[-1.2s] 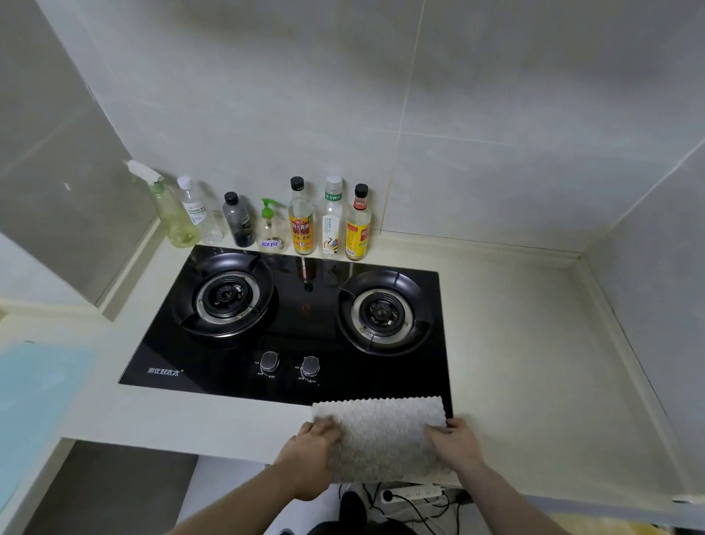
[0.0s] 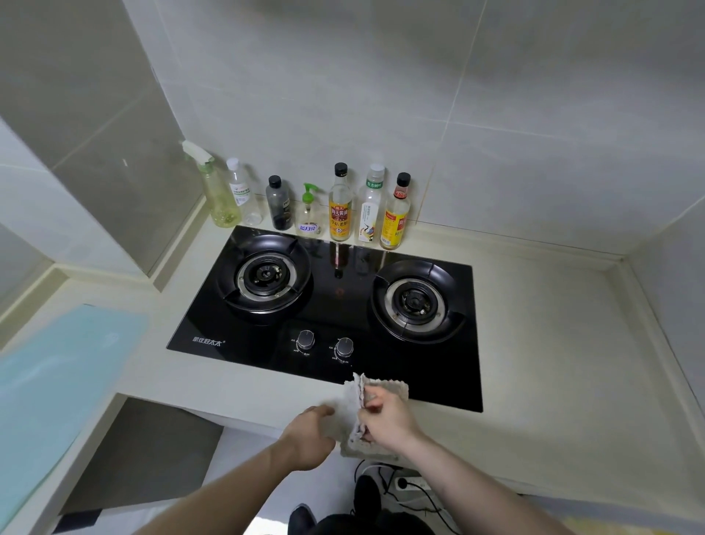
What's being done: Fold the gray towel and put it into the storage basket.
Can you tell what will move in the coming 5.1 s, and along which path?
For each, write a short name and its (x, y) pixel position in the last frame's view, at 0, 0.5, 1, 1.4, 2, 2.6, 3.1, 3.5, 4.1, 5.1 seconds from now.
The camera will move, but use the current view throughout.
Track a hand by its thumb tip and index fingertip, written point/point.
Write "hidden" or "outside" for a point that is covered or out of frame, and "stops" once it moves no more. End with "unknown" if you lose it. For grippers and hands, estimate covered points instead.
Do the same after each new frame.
gray towel: (363, 417) (375, 417) (382, 405) (387, 393) (382, 398) (203, 464) outside outside hidden hidden
left hand: (327, 441)/(330, 411) (357, 400)/(342, 392) (359, 392)/(363, 384) (365, 411)/(373, 395) (366, 401)/(364, 402) (166, 489)/(161, 475) outside outside unknown
right hand: (362, 410)/(358, 389) (394, 398)/(412, 385) (404, 395)/(398, 382) (415, 403)/(403, 393) (400, 405)/(406, 387) (222, 466)/(231, 420) outside outside unknown

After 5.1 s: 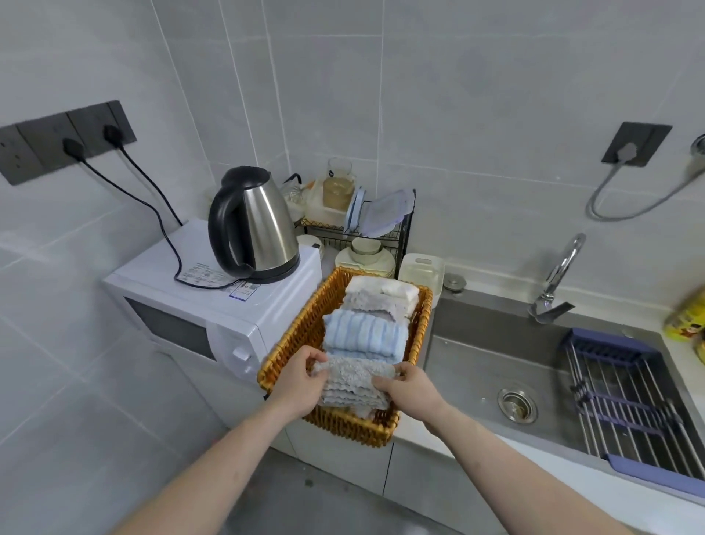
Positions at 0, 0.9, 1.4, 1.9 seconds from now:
gray towel: (354, 382) (339, 377) (348, 385) (343, 383)
left hand: (326, 367)/(326, 359) (327, 371)/(329, 364) (327, 380)/(344, 374) (323, 367)/(339, 360)
right hand: (371, 374)/(386, 370) (354, 372)/(369, 363) (356, 391)/(365, 389) (362, 393)/(369, 379)

